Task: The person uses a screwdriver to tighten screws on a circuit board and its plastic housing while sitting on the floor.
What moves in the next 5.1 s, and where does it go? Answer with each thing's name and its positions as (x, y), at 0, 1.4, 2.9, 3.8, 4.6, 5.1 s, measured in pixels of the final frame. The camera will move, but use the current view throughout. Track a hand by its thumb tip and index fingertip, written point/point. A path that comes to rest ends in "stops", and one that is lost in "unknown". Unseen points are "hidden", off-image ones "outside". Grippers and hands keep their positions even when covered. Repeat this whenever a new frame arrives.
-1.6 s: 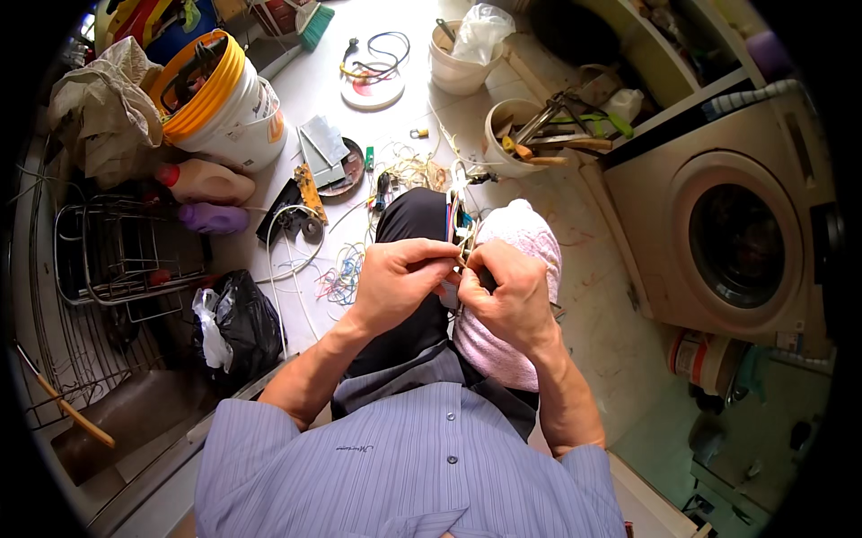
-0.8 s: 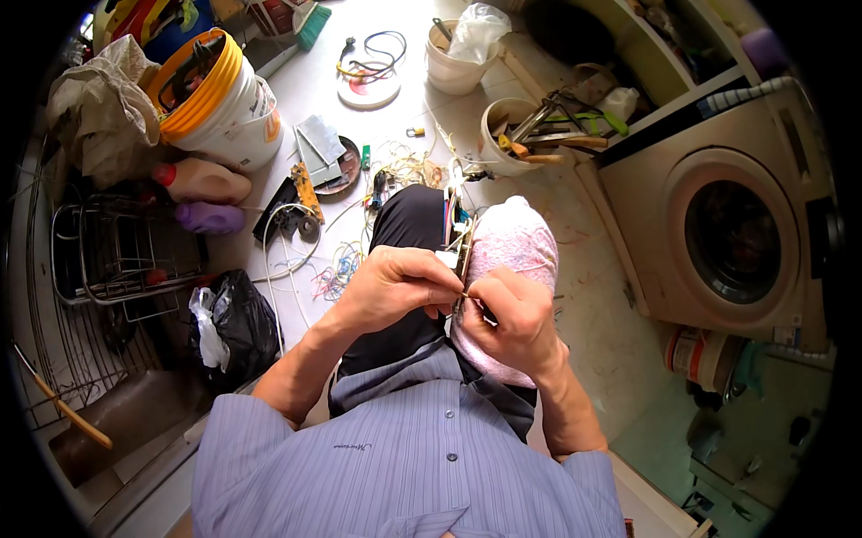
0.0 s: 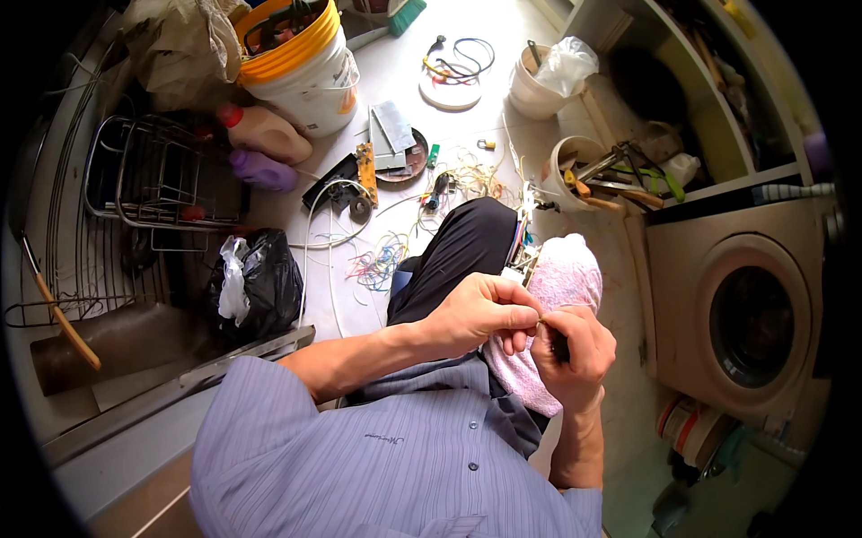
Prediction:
long screwdriver with black handle: (559, 346) (585, 338) (593, 320) (574, 323) stops
small metal screw: (540, 320) (555, 313) (502, 236) hidden hidden hidden
left hand: (532, 313)/(540, 316) (549, 316)/(555, 310) (484, 233)/(491, 231) (394, 183)/(391, 181) (380, 163)/(381, 164) (382, 166)/(384, 166)
right hand: (543, 321)/(551, 318) (560, 322)/(558, 331) (564, 301)/(567, 303) stops

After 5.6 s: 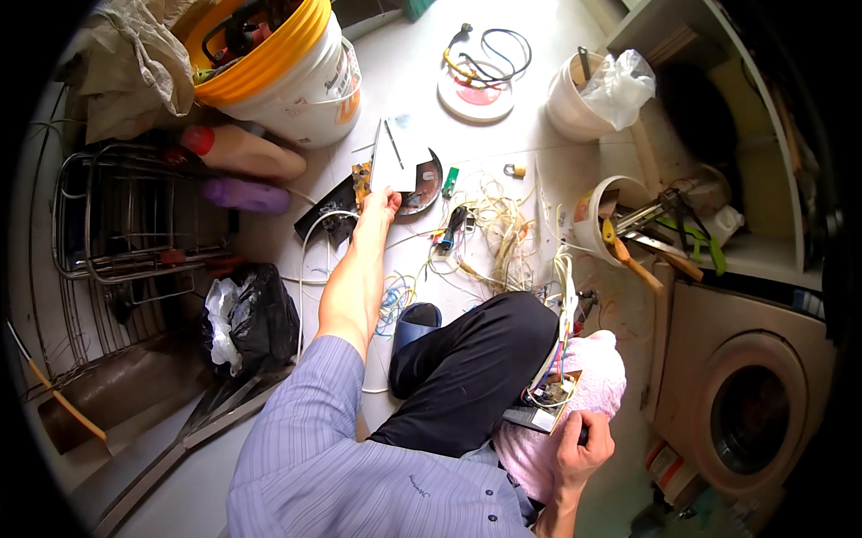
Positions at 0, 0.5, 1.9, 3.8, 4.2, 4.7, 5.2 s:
long screwdriver with black handle: (583, 436) (581, 438) (593, 432) (595, 422) stops
left hand: (388, 186)/(389, 187) (383, 186)/(383, 187) (521, 412)/(532, 377) (539, 411)/(536, 376) (532, 376)/(531, 377) (540, 389)/(524, 397) (539, 392)/(529, 394)
right hand: (578, 416)/(578, 421) (575, 417)/(576, 422) (631, 430)/(633, 425) (621, 440)/(612, 444) (620, 447)/(610, 450) (627, 444)/(619, 449) (634, 435)/(627, 444)

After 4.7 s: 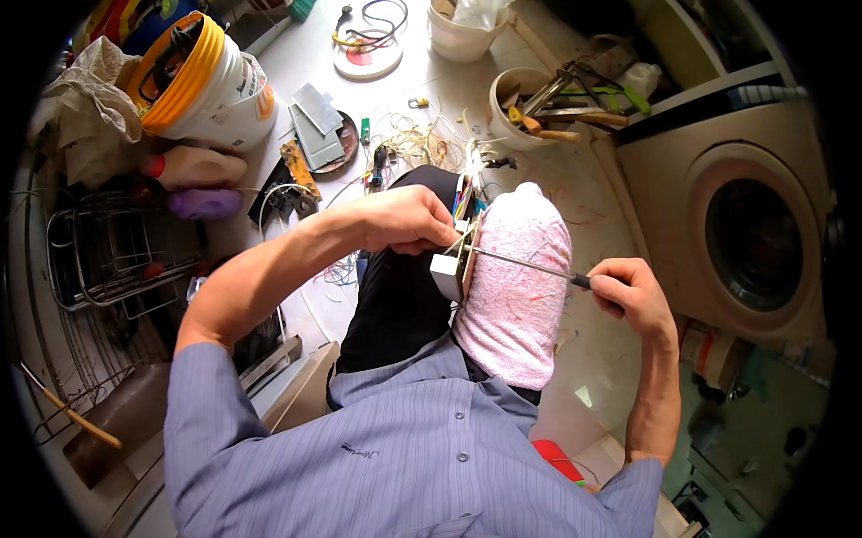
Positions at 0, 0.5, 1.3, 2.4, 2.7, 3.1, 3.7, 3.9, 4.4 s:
right hand: (595, 282)/(591, 293) (600, 272)/(599, 286) (644, 260)/(637, 263) (617, 275)/(618, 261) (623, 262)/(615, 258) (632, 258)/(610, 271) (611, 269)/(609, 263) (621, 266)/(617, 261) (624, 266)/(613, 267)

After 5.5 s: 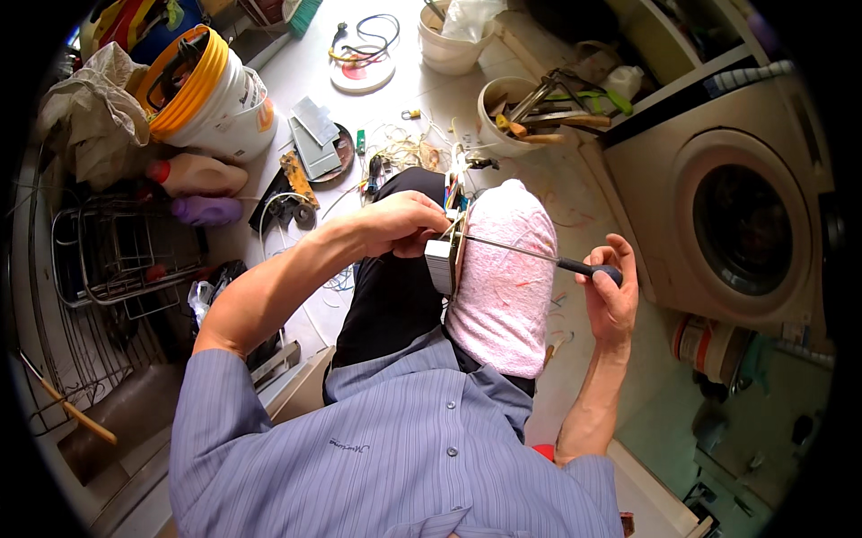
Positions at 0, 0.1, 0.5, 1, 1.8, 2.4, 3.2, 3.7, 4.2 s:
right hand: (603, 264)/(606, 238) (600, 262)/(601, 239) (614, 247)/(601, 240) (598, 256)/(602, 238) (608, 255)/(609, 233) (616, 244)/(592, 252) (604, 251)/(607, 233) (619, 250)/(614, 231) (616, 248)/(608, 227)

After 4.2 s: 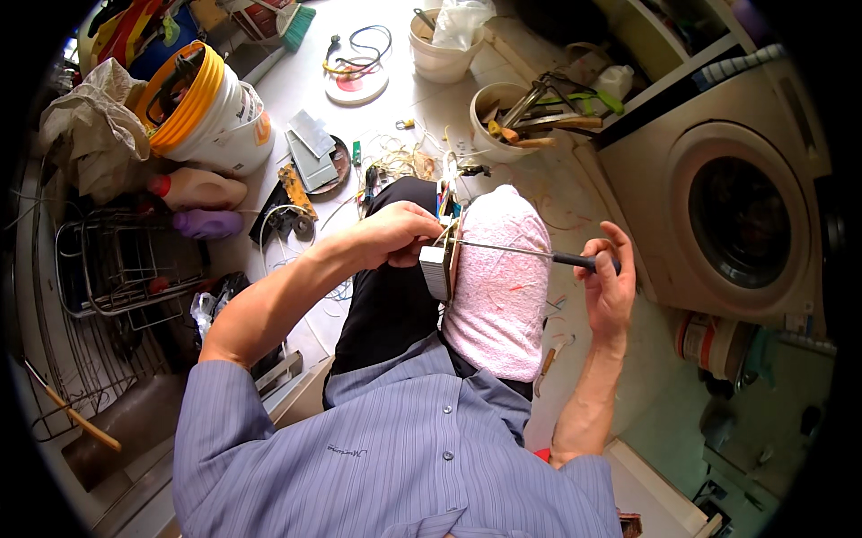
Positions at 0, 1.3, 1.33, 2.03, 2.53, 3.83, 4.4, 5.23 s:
long screwdriver with black handle: (541, 254) (539, 255) (539, 255) (576, 253) (518, 305) (526, 293) (517, 307) (496, 300)
small metal screw: hidden hidden hidden hidden hidden (482, 247) (468, 263) (471, 277)
left hand: (441, 232)/(437, 240) (443, 231)/(434, 243) (443, 230)/(434, 244) (440, 222)/(441, 238) (436, 231)/(441, 242) (431, 236)/(442, 232) (450, 265)/(461, 247) (460, 279)/(467, 272)
right hand: (608, 249)/(600, 228) (608, 239)/(593, 247) (608, 239)/(593, 247) (650, 255)/(641, 258) (483, 253)/(481, 241) (500, 250)/(500, 247) (481, 270)/(488, 265) (479, 286)/(487, 283)

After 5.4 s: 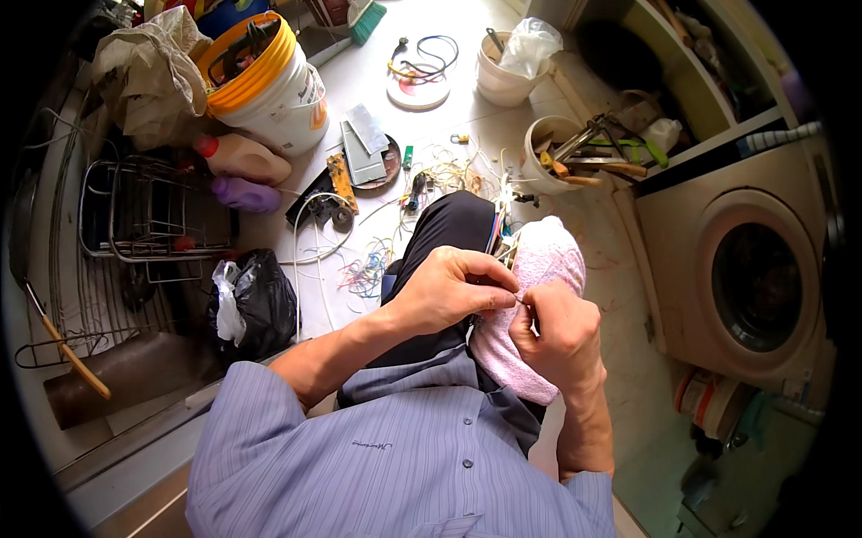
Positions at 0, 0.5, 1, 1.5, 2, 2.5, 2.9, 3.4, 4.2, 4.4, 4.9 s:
long screwdriver with black handle: (536, 327) (542, 329) (544, 359) (551, 351) (546, 336) (545, 333) (548, 323) (543, 324) hidden hidden hidden
small metal screw: (520, 299) (517, 303) (520, 301) (522, 308) (513, 300) (512, 301) (515, 295) (512, 295) (492, 276) (491, 269) hidden
left hand: (509, 299)/(517, 290) (503, 305)/(509, 295) (509, 302)/(513, 294) (508, 309)/(514, 301) (499, 296)/(509, 291) (499, 301)/(508, 294) (499, 293)/(509, 290) (495, 290)/(507, 290) (480, 267)/(493, 275) (476, 262)/(489, 266) (469, 274)/(473, 267)
right hand: (528, 305)/(532, 303) (526, 309)/(531, 308) (529, 305)/(529, 310) (523, 318)/(526, 309) (521, 307)/(526, 304) (519, 308)/(524, 308) (517, 304)/(527, 300) (512, 307)/(524, 302) (503, 288)/(503, 274) (502, 273)/(505, 268) (484, 270)/(497, 277)

